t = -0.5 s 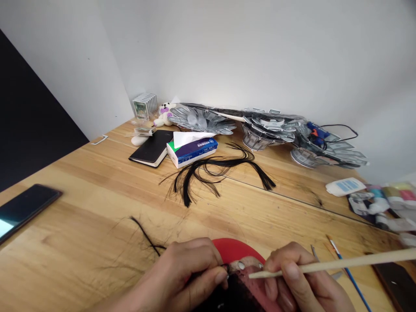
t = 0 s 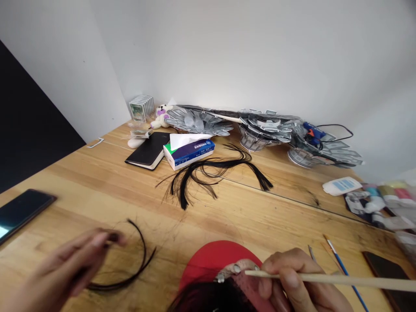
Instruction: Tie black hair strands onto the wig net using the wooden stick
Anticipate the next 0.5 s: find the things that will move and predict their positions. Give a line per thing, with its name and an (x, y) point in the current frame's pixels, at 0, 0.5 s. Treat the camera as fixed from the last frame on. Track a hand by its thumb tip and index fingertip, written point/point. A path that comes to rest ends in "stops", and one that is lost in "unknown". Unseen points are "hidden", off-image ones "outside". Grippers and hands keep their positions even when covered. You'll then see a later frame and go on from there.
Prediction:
thin bundle of black hair: (141, 238) (135, 226)

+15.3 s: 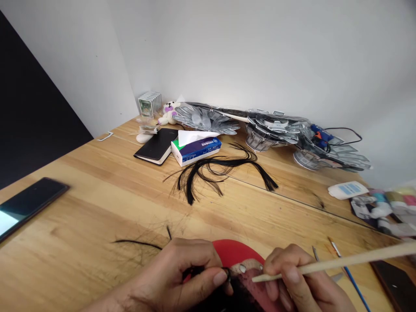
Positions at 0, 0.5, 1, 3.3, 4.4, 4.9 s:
long wooden stick: hidden hidden (405, 277) (339, 210) (394, 233) outside
thin bundle of black hair: (156, 247) (124, 224) (87, 198) (286, 184) (175, 102) (124, 78)

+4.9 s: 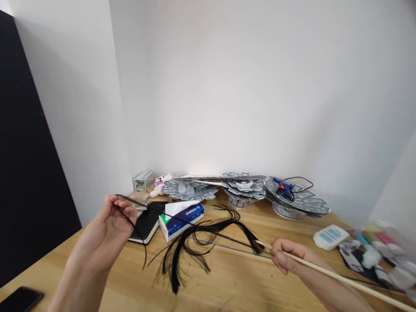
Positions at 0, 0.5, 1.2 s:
long wooden stick: (328, 274) (305, 278) (272, 284)
thin bundle of black hair: (133, 201) (102, 230) (238, 254)
left hand: (113, 200)/(111, 199) (64, 204)/(76, 205) (239, 243)/(241, 270)

